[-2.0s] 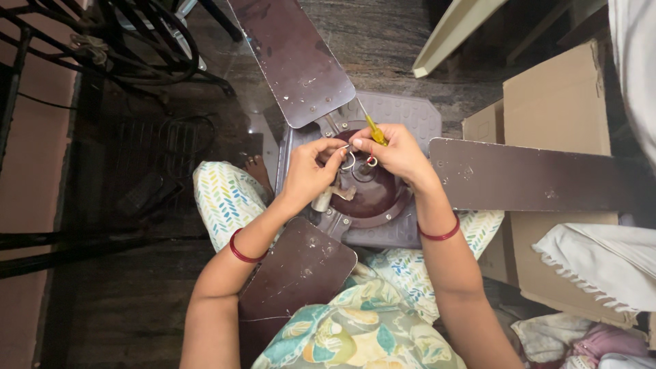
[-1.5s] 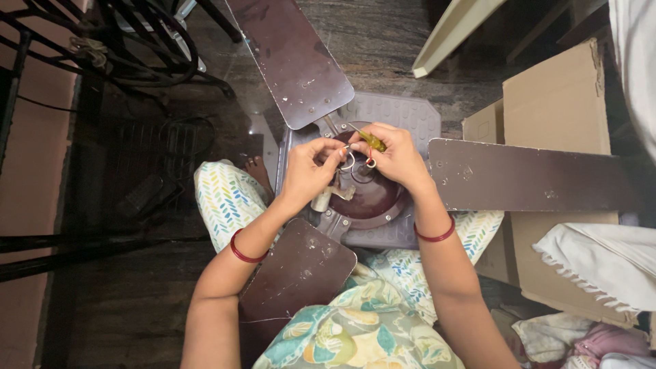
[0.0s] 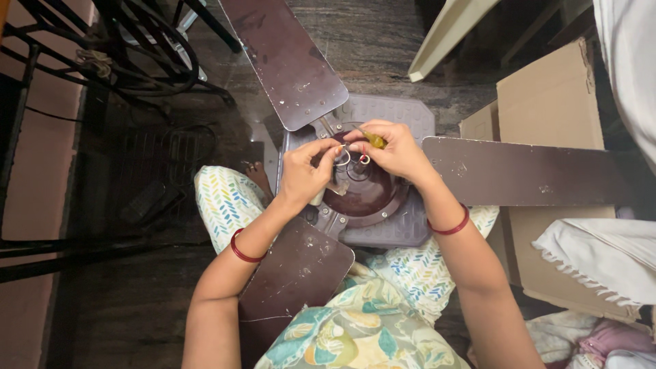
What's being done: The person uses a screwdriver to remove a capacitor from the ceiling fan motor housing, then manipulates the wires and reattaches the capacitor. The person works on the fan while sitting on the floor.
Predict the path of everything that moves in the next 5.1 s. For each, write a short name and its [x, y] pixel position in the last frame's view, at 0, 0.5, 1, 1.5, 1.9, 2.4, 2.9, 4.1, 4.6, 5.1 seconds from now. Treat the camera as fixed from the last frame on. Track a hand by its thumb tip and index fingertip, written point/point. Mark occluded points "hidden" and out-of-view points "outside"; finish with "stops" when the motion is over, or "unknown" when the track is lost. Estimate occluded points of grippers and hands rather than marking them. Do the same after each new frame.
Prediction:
right hand: [354, 147]/[351, 137] [360, 146]/[355, 138] [359, 146]/[357, 154] [357, 146]/[351, 136] [358, 144]/[351, 138] [355, 147]/[353, 140] [357, 137]/[353, 135] [354, 142]/[349, 139] [351, 137]/[354, 136] [353, 136]/[348, 135]

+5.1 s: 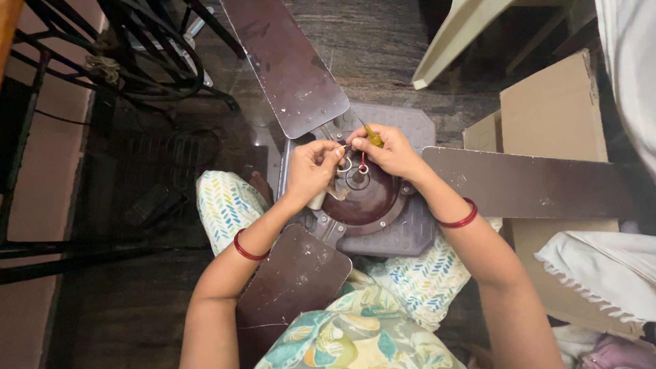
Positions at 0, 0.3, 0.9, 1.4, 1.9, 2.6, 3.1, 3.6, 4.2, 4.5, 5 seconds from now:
right hand: [355, 143]/[350, 141] [357, 150]/[354, 140] [353, 146]/[355, 142] [348, 155]/[348, 152] [348, 153]/[347, 151] [350, 150]/[348, 148] [353, 146]/[352, 146] stops

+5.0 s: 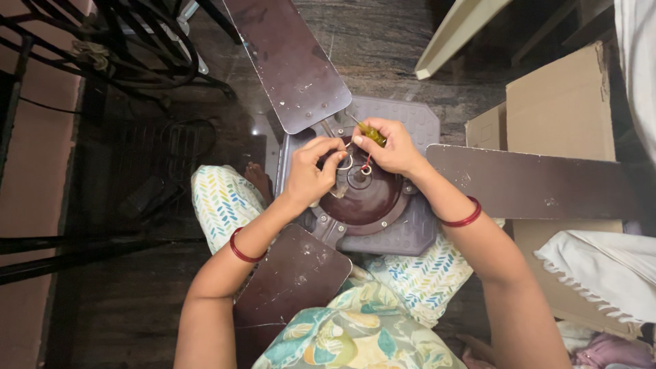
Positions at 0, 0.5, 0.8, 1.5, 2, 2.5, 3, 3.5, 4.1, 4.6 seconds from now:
left hand: [341, 153]/[341, 147] [337, 148]/[343, 139] [339, 147]/[341, 140] [331, 150]/[340, 147] [349, 167]/[348, 159] [340, 156]/[341, 152] [343, 156]/[342, 149] [340, 151]/[342, 147] stops
right hand: [356, 138]/[357, 140] [356, 140]/[356, 142] [357, 141]/[353, 136] [359, 152]/[357, 154] [358, 158]/[356, 153] [359, 150]/[358, 151] stops

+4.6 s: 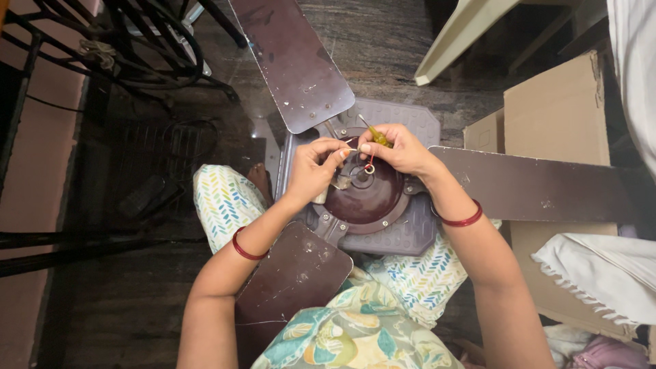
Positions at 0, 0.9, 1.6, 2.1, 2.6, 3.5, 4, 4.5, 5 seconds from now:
yellow-handled screwdriver: [376, 134] [375, 132] [387, 127] [382, 134] [383, 139] [377, 135] [374, 150] [383, 138] [381, 131]
right hand: [363, 147]/[361, 148] [362, 141]/[363, 144] [371, 134]/[368, 139] [364, 144]/[364, 144] [366, 146]/[366, 142] [362, 144]/[359, 145] [372, 149]/[364, 142] [368, 141]/[367, 134] [362, 137]/[365, 140]

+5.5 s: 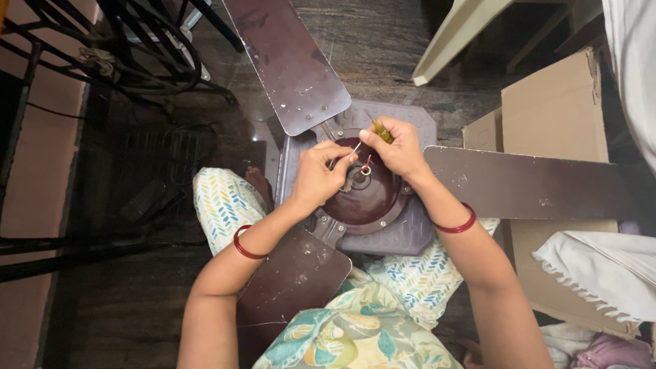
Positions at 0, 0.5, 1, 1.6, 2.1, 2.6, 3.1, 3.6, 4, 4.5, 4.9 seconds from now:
yellow-handled screwdriver: [381, 130] [417, 121] [426, 174] [408, 193] [402, 195] stops
white cylindrical capacitor with bracket and wires: [321, 196] [319, 193] [313, 190] [293, 189] [296, 199] [302, 211] [301, 212] stops
left hand: [350, 158]/[353, 152] [338, 149]/[344, 141] [319, 162]/[325, 149] [285, 166]/[289, 150] [288, 163]/[293, 151] [291, 170]/[297, 159] [293, 178]/[293, 154] [293, 167]/[290, 147] [344, 171]/[343, 158] [359, 165]/[367, 160] [364, 167]/[373, 161]
right hand: [363, 134]/[369, 140] [393, 112]/[399, 128] [406, 168]/[410, 180] [399, 205]/[399, 202] [396, 207]/[394, 201] [397, 206]/[391, 197] [399, 206]/[396, 192] [401, 207]/[398, 193] stops

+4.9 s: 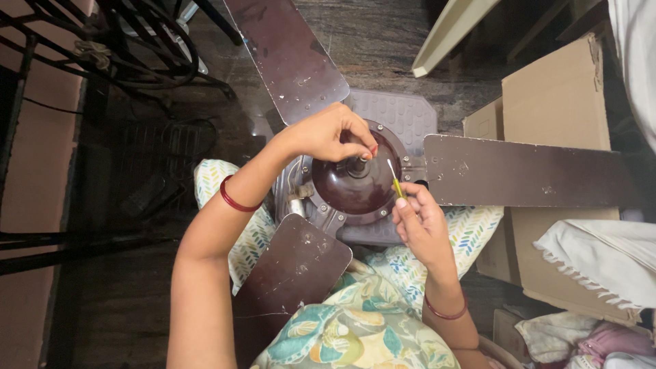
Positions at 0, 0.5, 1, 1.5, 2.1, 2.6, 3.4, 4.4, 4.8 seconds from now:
yellow-handled screwdriver: [397, 186] [401, 184] [436, 186] [377, 228] [363, 223] [353, 220] [348, 217] [349, 214] [359, 218]
left hand: [363, 157]/[372, 152] [359, 151]/[362, 146] [359, 150]/[358, 123] [333, 220]/[337, 145] [319, 233]/[340, 147] stops
right hand: [399, 202]/[396, 189] [407, 199]/[404, 185] [440, 204]/[437, 188] [382, 236]/[377, 218] [372, 231]/[364, 219] [358, 224]/[372, 225] [362, 230]/[366, 229] [361, 222]/[364, 214] [347, 220]/[358, 208]

